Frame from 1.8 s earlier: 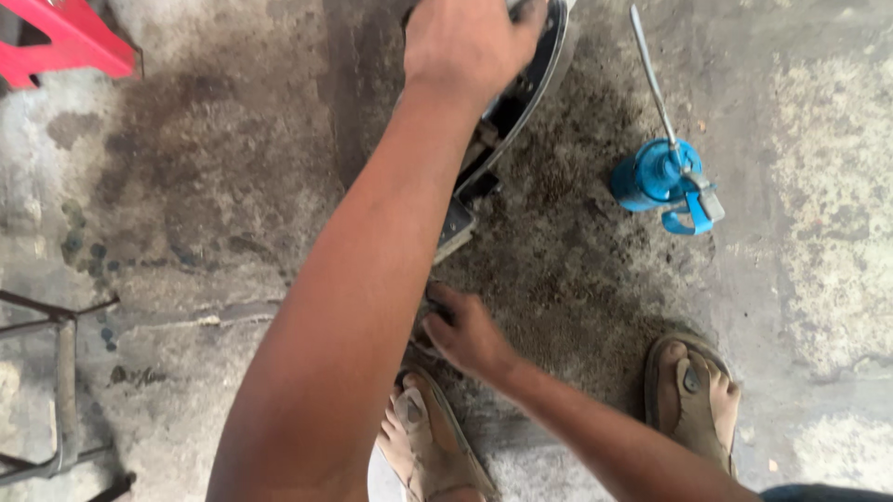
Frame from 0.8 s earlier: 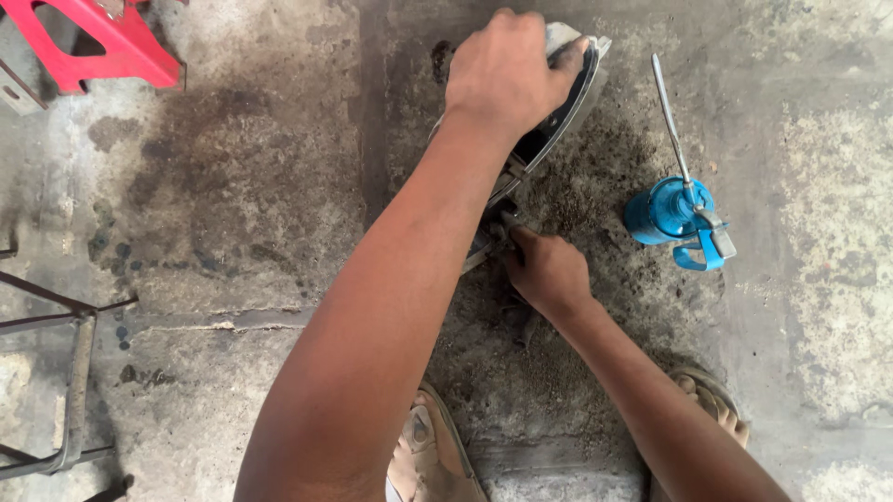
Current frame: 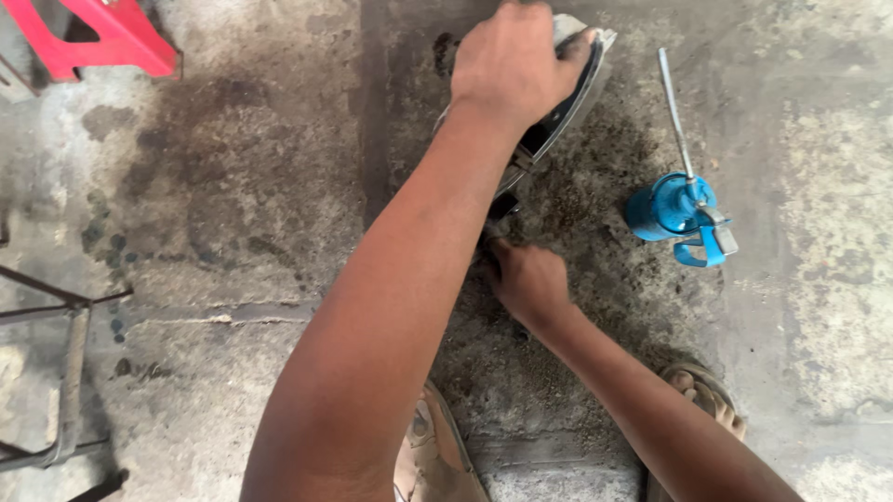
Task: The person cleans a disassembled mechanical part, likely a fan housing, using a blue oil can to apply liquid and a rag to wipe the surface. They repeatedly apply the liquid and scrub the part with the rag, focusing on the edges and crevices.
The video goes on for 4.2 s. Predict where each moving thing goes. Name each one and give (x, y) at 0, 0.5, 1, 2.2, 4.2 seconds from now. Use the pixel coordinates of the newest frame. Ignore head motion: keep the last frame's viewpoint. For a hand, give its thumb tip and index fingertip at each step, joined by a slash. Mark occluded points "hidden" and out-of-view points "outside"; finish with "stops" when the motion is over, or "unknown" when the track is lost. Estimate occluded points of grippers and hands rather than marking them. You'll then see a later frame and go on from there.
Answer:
dark grey rag: (493, 257) (495, 256) (500, 220) (503, 237) hidden
right hand: (498, 253)/(499, 243) (501, 261)/(506, 255) (510, 242)/(498, 216) (501, 247)/(494, 223) (460, 282)/(471, 283)

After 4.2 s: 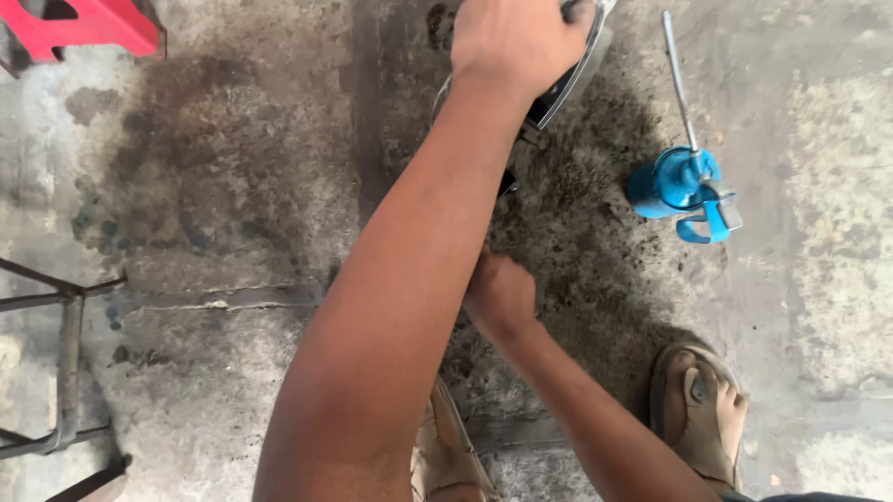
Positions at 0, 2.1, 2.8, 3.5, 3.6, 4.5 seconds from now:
black and grey fan housing: (530, 114) (526, 103) (507, 106) (491, 23) (494, 23) (470, 28)
dark grey rag: hidden hidden (481, 246) (509, 195) (499, 182) (422, 204)
right hand: (461, 261)/(472, 262) (420, 266)/(440, 273) (474, 266)/(466, 245) (510, 223)/(508, 194) (498, 215)/(499, 181) (408, 225)/(418, 210)

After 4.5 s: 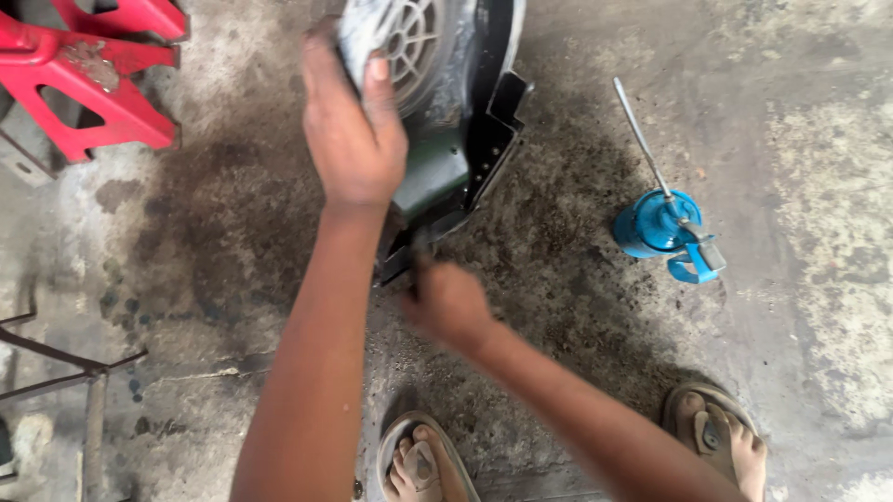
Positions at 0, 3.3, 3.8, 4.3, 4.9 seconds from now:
black and grey fan housing: (435, 119) hidden hidden (414, 208) (442, 269)
dark grey rag: (419, 265) (468, 277) (449, 265) (457, 292) (634, 295)
right hand: (406, 286)/(416, 271) (469, 290)/(469, 281) (445, 265)/(453, 258) (468, 300)/(470, 292) (703, 214)/(640, 233)

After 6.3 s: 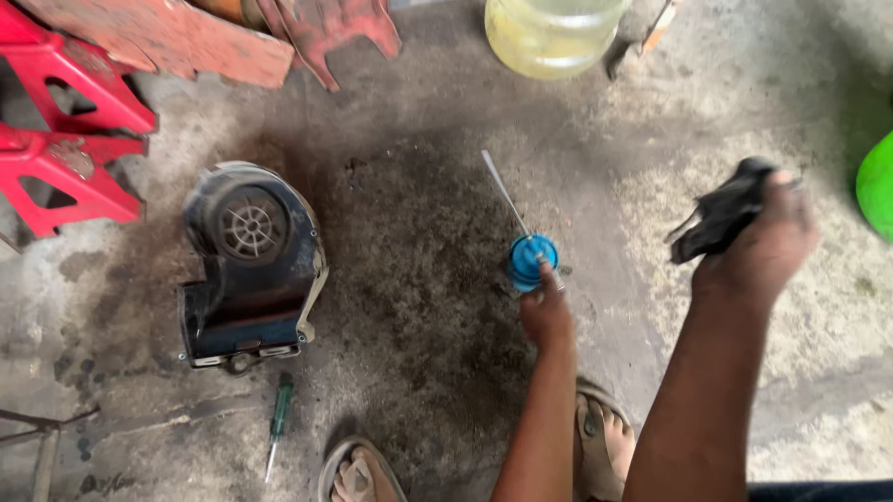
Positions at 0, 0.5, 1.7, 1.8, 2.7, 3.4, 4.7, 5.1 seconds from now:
black and grey fan housing: (253, 268) (253, 268) (253, 268) (253, 268) (219, 286) (231, 231) (251, 208) (245, 223)
dark grey rag: (726, 212) (569, 266) (553, 255) (556, 255) (577, 242) (500, 266) (499, 252) (438, 286)
blue oil can with long spout: (532, 262) (441, 292) (426, 289) (438, 287) (474, 272) stops
left hand: (547, 263)/(549, 286) (406, 272)/(412, 302) (393, 268)/(404, 294) (417, 275)/(425, 290) (236, 362)/(241, 390) (224, 282)/(205, 275) (246, 269)/(213, 262) (277, 282)/(251, 273)
right hand: (778, 175)/(760, 168) (595, 240)/(576, 234) (581, 231)/(563, 230) (591, 234)/(575, 228) (599, 208)/(570, 204) (511, 258)/(494, 232) (510, 224)/(481, 220) (461, 249)/(425, 252)

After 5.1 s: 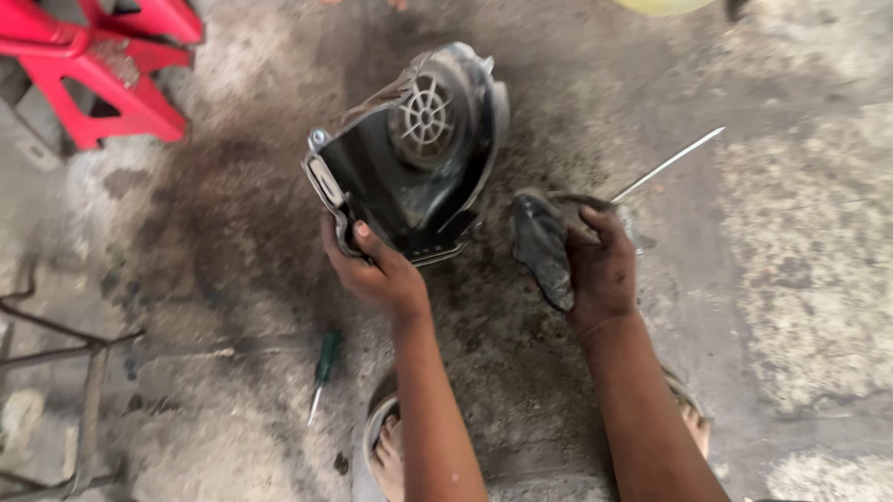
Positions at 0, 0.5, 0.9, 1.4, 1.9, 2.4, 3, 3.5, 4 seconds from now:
black and grey fan housing: (409, 160) (410, 174) (429, 178) (437, 167) (399, 173) (400, 175) (400, 172) (402, 173) (409, 172)
dark grey rag: (544, 245) (546, 229) (534, 226) (527, 230) (633, 184) (684, 194) (466, 277) (448, 292) (432, 299)
left hand: (359, 224)/(323, 208) (353, 219)/(300, 205) (370, 183)/(369, 185) (383, 172)/(377, 199) (316, 187)/(329, 210) (323, 188)/(332, 217) (331, 175)/(338, 205) (340, 168)/(341, 190) (343, 168)/(346, 193)
right hand: (584, 204)/(531, 202) (488, 274)/(482, 260) (467, 295)/(465, 268) (459, 305)/(455, 268) (642, 200)/(629, 209) (527, 243)/(517, 239) (458, 299)/(453, 283) (446, 304)/(436, 278) (425, 323)/(421, 312)

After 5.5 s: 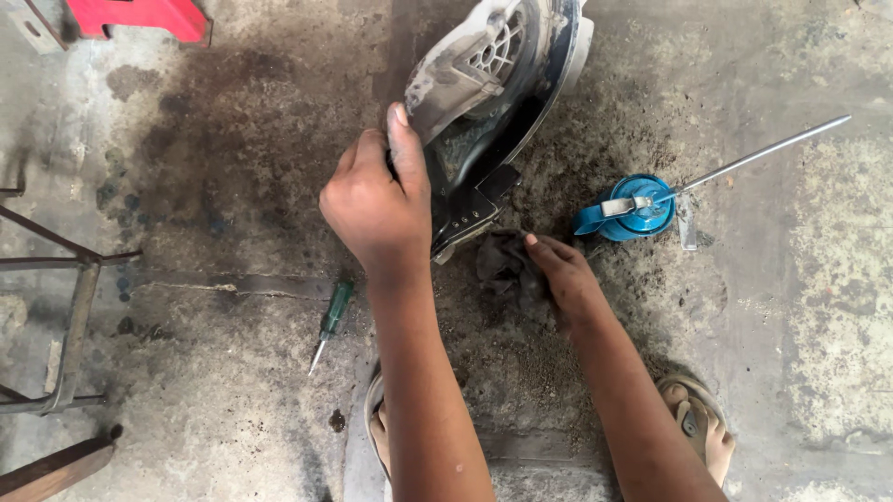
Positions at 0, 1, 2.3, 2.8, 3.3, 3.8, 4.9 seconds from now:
black and grey fan housing: (477, 123) (490, 117) (473, 76) (460, 68) (447, 68) (448, 83) (415, 94)
dark grey rag: (511, 276) (500, 227) (461, 213) (458, 212) (437, 226) (462, 222) (538, 200)
left hand: (396, 111)/(394, 142) (401, 100)/(402, 125) (400, 91)/(398, 120) (380, 91)/(382, 119) (367, 79)/(369, 101) (363, 75)/(370, 106) (261, 85)/(303, 124)
right hand: (531, 237)/(525, 240) (498, 231)/(497, 215) (467, 218)/(447, 191) (462, 206)/(451, 183) (432, 239)/(423, 209) (469, 217)/(457, 184) (571, 193)/(568, 169)

